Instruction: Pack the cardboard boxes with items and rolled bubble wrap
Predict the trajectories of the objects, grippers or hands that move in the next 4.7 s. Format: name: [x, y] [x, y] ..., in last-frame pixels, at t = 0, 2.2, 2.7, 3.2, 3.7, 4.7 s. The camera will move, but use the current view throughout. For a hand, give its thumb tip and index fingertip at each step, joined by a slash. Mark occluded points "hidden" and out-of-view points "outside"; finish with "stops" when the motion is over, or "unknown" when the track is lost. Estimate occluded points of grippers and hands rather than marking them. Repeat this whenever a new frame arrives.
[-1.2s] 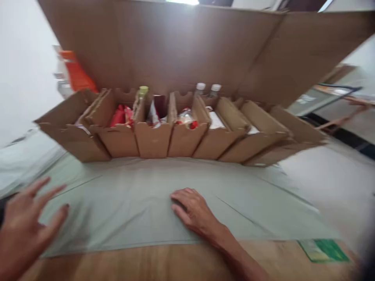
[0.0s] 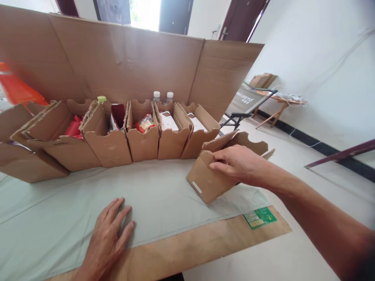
cardboard box with red and pink snack packets: [226, 169] [194, 153] stops
bubble wrap sheet: hidden hidden outside outside [73, 234] [121, 214]
left hand: [129, 220]/[130, 209] outside outside outside/[4, 248] outside/[106, 279] [104, 277]/[110, 225]

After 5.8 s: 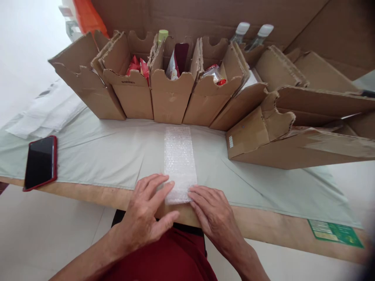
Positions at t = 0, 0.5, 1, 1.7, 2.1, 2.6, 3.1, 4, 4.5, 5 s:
cardboard box with red and pink snack packets: [296, 131] [296, 131] [296, 131] [296, 131] [296, 131] [296, 131] [296, 131] [296, 131] [287, 148] [285, 145]
bubble wrap sheet: [179, 165] [180, 165] [181, 170] [182, 170] [183, 171] [185, 174] [196, 196] outside outside outside
left hand: [171, 200]/[175, 182] [167, 183]/[171, 175] [167, 179]/[172, 173] [175, 174]/[175, 164] [176, 168]/[175, 162] [176, 180]/[166, 163] [186, 194]/[181, 169] [304, 141]/[335, 126] [301, 143]/[318, 149] [298, 143]/[319, 150]
right hand: [194, 198]/[185, 195] [196, 197]/[190, 190] [197, 191]/[194, 181] [191, 188]/[189, 177] [189, 182]/[191, 167] [197, 182]/[192, 173] [216, 210]/[206, 177] outside unknown

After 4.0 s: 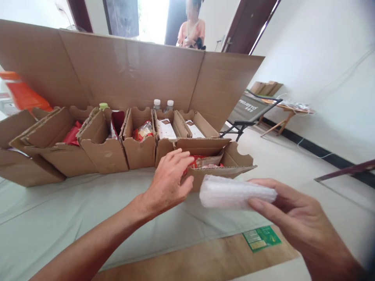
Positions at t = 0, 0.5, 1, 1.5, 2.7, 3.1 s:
cardboard box with red and pink snack packets: [211, 162] [207, 171] [206, 168] [208, 170] [204, 170] [210, 166]
bubble wrap sheet: [234, 193] [262, 136] [261, 127] [236, 161] [202, 168] hidden
left hand: [187, 174]/[196, 163] [189, 175]/[199, 177] stops
right hand: [244, 198]/[241, 189] [267, 139]/[264, 133] [266, 130]/[261, 124] [245, 151]/[237, 152] [204, 165]/[200, 168] [190, 172]/[183, 174]

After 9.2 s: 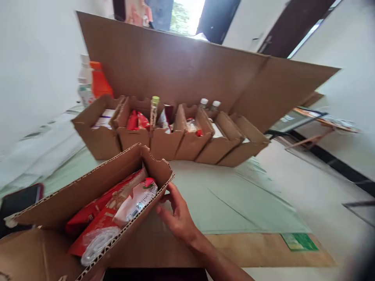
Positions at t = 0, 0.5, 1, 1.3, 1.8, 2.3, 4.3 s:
cardboard box with red and pink snack packets: [100, 219] [221, 200] [294, 189] [287, 184] [275, 157] [268, 156] [270, 145]
cardboard box with white carton: [243, 142] [243, 142] [243, 142] [243, 142] [243, 142] [243, 142] [303, 216]

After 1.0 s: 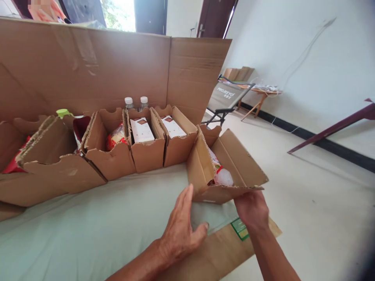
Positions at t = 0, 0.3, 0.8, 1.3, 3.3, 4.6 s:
cardboard box with red and pink snack packets: [223, 168] [221, 162] [208, 138] [203, 138] [188, 131] [188, 131]
cardboard box with white carton: [176, 137] [176, 137] [176, 137] [176, 137] [215, 205] [143, 171]
left hand: [199, 224]/[188, 187] [188, 231]/[192, 210] [192, 232]/[194, 214] [194, 228]/[195, 210] [164, 225]/[158, 192] [106, 213]/[105, 198]
right hand: [251, 191]/[234, 175] [215, 189]/[218, 182] [208, 157]/[206, 150] [203, 156]/[200, 149] unknown

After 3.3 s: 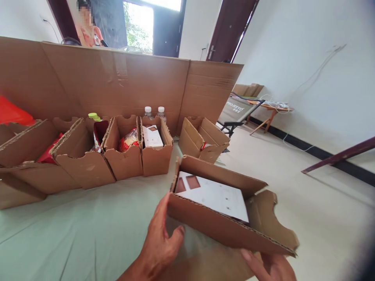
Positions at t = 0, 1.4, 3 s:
cardboard box with white carton: [226, 209] [156, 173] [186, 184]
left hand: [176, 224]/[170, 193] [122, 208]/[121, 194] [144, 227]/[143, 192]

